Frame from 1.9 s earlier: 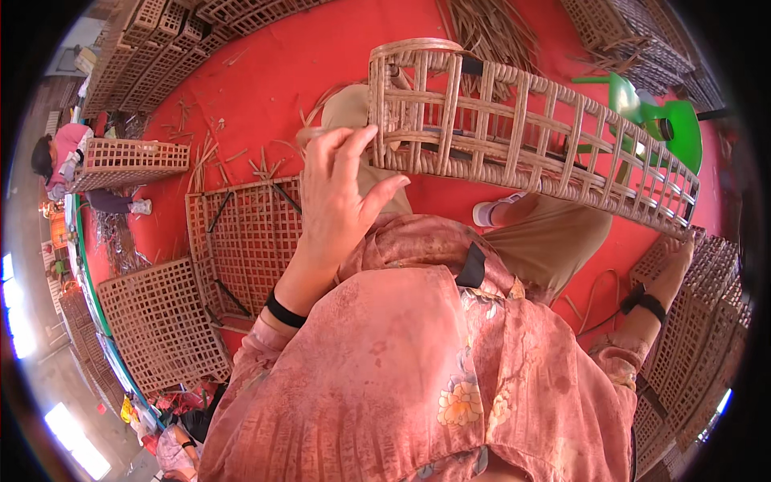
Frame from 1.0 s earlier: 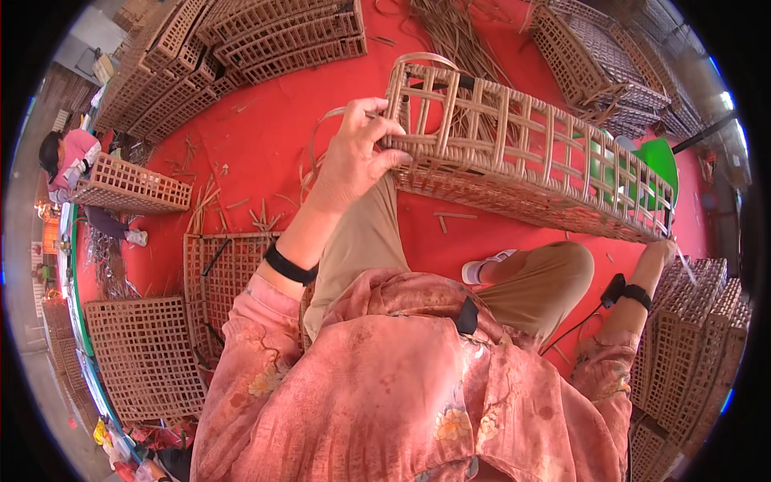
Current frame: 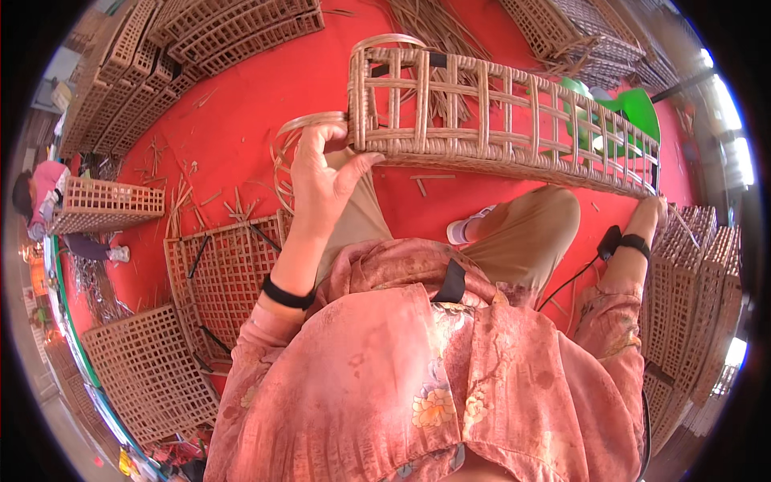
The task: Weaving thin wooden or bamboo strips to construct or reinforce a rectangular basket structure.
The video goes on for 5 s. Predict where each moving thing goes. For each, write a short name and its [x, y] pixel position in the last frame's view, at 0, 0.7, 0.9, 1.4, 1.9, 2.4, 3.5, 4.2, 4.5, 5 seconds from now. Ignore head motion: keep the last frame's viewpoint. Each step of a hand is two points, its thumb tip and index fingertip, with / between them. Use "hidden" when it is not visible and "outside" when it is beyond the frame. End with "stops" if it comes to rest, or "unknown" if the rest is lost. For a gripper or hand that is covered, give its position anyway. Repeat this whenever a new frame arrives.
rectangular woven basket: [500, 123] [507, 124] [503, 125] [503, 124] [511, 113] [522, 128] [537, 153] [538, 149] [545, 151] [550, 150]
left hand: [379, 154]/[343, 133] [406, 156]/[416, 128] [448, 158]/[456, 127] [485, 160]/[501, 123] [469, 99]/[483, 77] [508, 134]/[528, 115] [546, 189]/[566, 173] [571, 208]/[589, 199] [589, 223]/[609, 207] [595, 221]/[610, 212]
right hand: [659, 199]/[657, 196] [645, 190]/[654, 190] [647, 187]/[647, 192] [629, 183]/[650, 187] [649, 176]/[648, 175] [649, 210]/[648, 206] [645, 227]/[644, 222] stops

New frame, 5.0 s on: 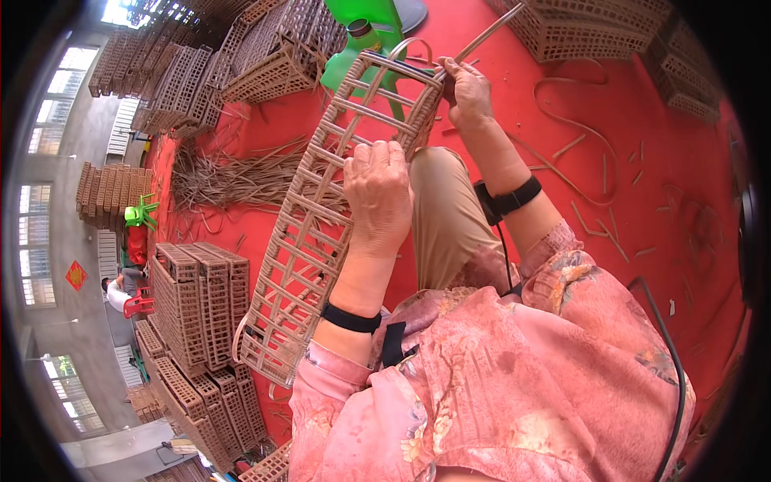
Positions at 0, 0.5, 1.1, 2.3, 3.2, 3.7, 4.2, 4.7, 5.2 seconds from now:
rectangular woven basket: [331, 199] [334, 212] [313, 277] [290, 286] [283, 290] stops
thin brown weaving strip: [276, 390] [276, 390] [276, 390] [276, 390] [276, 390] [269, 397] [232, 384] [287, 334] [288, 389]
left hand: [404, 168]/[394, 147] [420, 125]/[416, 121] [392, 337]/[389, 331] [313, 339]/[290, 337] [303, 355]/[292, 354] [254, 434]/[253, 426] [242, 366]/[208, 353] [297, 416]/[276, 413] [292, 427]/[264, 440]
right hand: [445, 58]/[439, 57] [447, 58]/[441, 60] [477, 51]/[466, 44] [320, 316]/[299, 317] [314, 324]/[301, 326] [298, 336]/[289, 327] [233, 378]/[221, 354] [257, 265]/[248, 261] [269, 348]/[271, 357]

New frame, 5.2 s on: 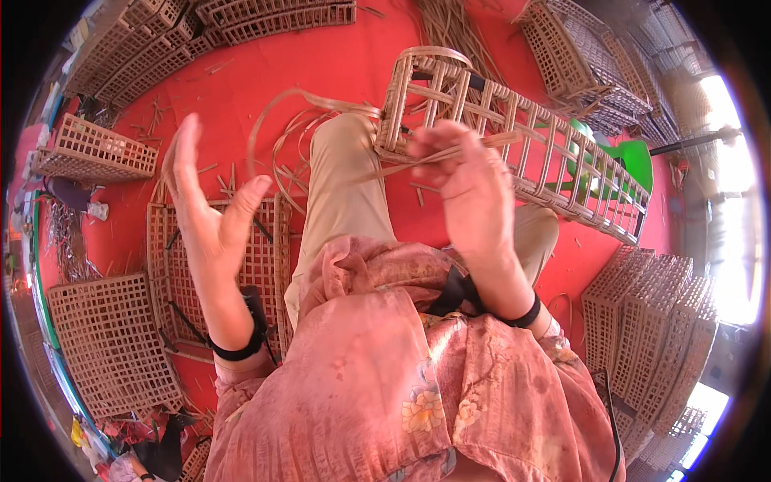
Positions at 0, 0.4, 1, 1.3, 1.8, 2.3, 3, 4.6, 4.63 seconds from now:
rectangular woven basket: [512, 139] [512, 139] [520, 141] [522, 143] [520, 147] [520, 157] [523, 162] [530, 175] [531, 175]
thin brown weaving strip: [398, 167] [402, 176] [391, 114] [430, 130] [458, 136] [481, 159] [487, 162] [554, 190] [554, 190]
left hand: [259, 175]/[194, 126] [384, 181]/[381, 154] [387, 118]/[382, 113] [423, 110]/[424, 100] [450, 137]/[455, 119] [479, 150]/[484, 135] [496, 162]/[504, 147] [568, 194]/[566, 181] [569, 195]/[568, 182]
right hand: [476, 136]/[440, 128] [426, 161]/[418, 151] [439, 130]/[445, 135] [458, 142]/[458, 146] [487, 143]/[477, 137] [516, 169]/[520, 178] [520, 171]/[519, 171] [582, 202]/[571, 201] [579, 203]/[570, 201]

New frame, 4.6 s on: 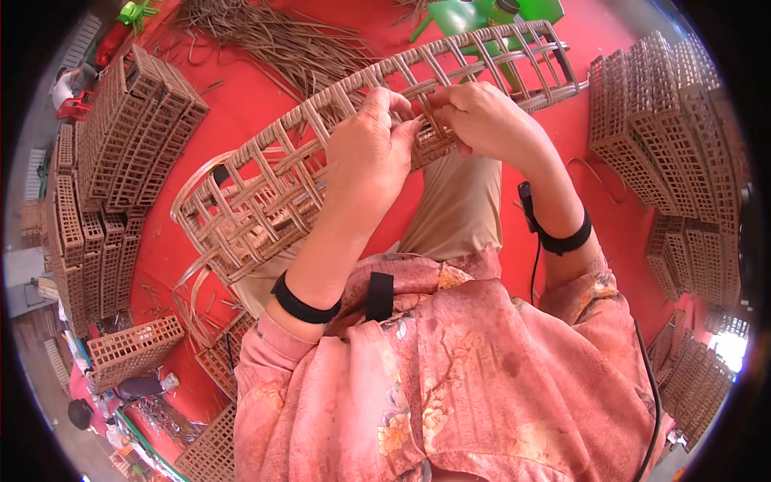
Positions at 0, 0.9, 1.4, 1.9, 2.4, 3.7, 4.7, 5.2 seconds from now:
rectangular woven basket: [367, 142] [330, 161] [281, 135] [272, 169] [242, 195] [270, 179] [254, 187] [254, 188]
thin brown weaving strip: [416, 120] [315, 203] [292, 114] [306, 163] [342, 150] [356, 151] [444, 119] [456, 110]
left hand: [413, 126]/[400, 114] [284, 255]/[273, 237] [190, 214]/[186, 199] [163, 275]/[152, 257] [266, 211]/[269, 204] [314, 166]/[307, 161] [413, 138]/[411, 126] [424, 140]/[421, 120]
right hand: [443, 114]/[438, 118] [461, 115]/[475, 119] [334, 104]/[353, 101] [310, 171]/[334, 166] [324, 177]/[338, 179] [369, 144]/[377, 148] [452, 132]/[434, 132] [455, 132]/[458, 128]

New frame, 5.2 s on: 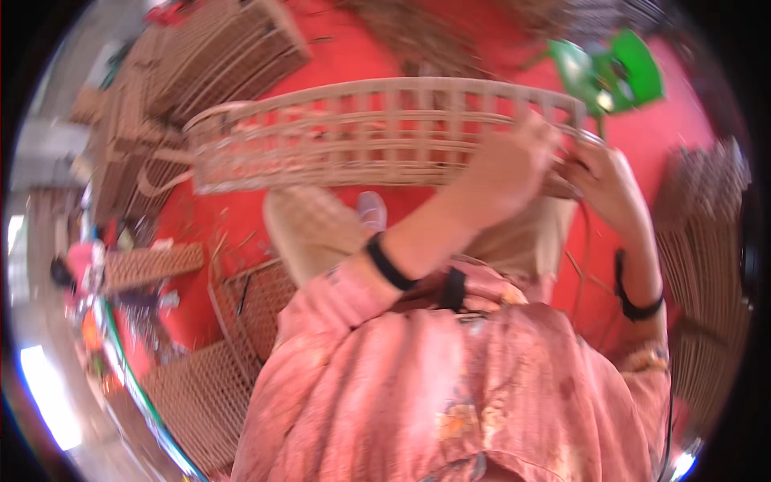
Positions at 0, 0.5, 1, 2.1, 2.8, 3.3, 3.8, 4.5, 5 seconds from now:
rectangular woven basket: [392, 135] [367, 142] [394, 131] [487, 164] [411, 181] stops
thin brown weaving strip: [560, 147] [614, 206] [402, 138] hidden hidden hidden hidden hidden hidden
thin brown weaving strip: [215, 110] [215, 110] [215, 110] [330, 148] [191, 217] [334, 318] [258, 225] [315, 220] [304, 190]
left hand: [548, 161]/[551, 143] [395, 138]/[383, 120] [186, 154]/[195, 156] [344, 158]/[341, 144] [48, 330]/[50, 332] [277, 231]/[291, 236] [173, 274]/[182, 280] [324, 218]/[324, 210] [306, 188]/[302, 191]
right hand: [569, 165]/[571, 163] [673, 241]/[673, 244] [624, 172]/[615, 164] [661, 143]/[652, 152] [543, 65]/[539, 50] [260, 233]/[260, 195] [359, 142]/[358, 166] [358, 204]/[348, 189] [363, 178]/[381, 173]

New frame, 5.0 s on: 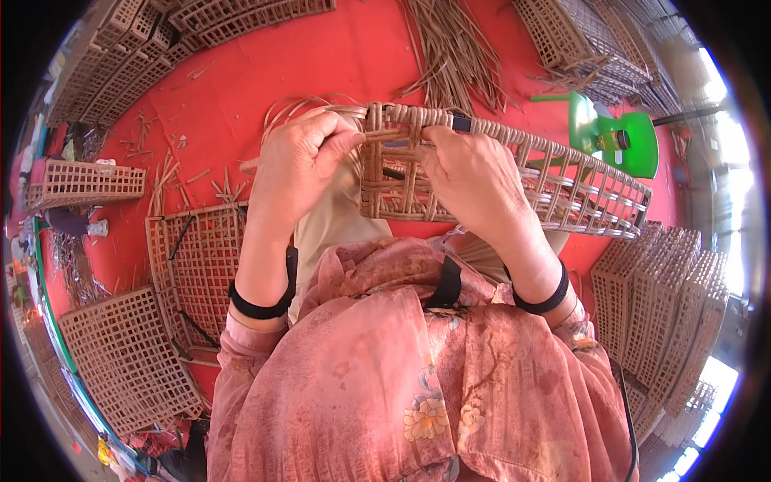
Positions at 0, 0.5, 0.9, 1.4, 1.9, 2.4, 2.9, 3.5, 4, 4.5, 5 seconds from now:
rectangular woven basket: [506, 171] [504, 171] [517, 175] [519, 179] [531, 181] [524, 182] [533, 184] [543, 185] [538, 186] [537, 185] [550, 187]
thin brown weaving strip: [379, 135] [398, 133] [470, 152] [436, 146] [503, 155] [486, 154] [556, 166] [544, 158] [563, 163] [568, 162] [617, 175]
left hand: [357, 133]/[345, 135] [379, 135]/[369, 127] [456, 143]/[454, 127] [424, 141]/[420, 128] [500, 148]/[496, 131] [493, 159]/[491, 138] [561, 173]/[563, 162] [548, 161]/[554, 148] [574, 172]/[572, 156] [574, 170]/[575, 154] [619, 183]/[612, 180]
right hand: [426, 148]/[438, 150] [435, 139]/[438, 140] [510, 156]/[502, 160] [464, 159]/[476, 167] [527, 159]/[528, 165] [504, 162]/[504, 166] [590, 179]/[582, 177] [577, 164]/[571, 165] [605, 180]/[592, 175] [600, 175]/[592, 172] [646, 189]/[637, 186]

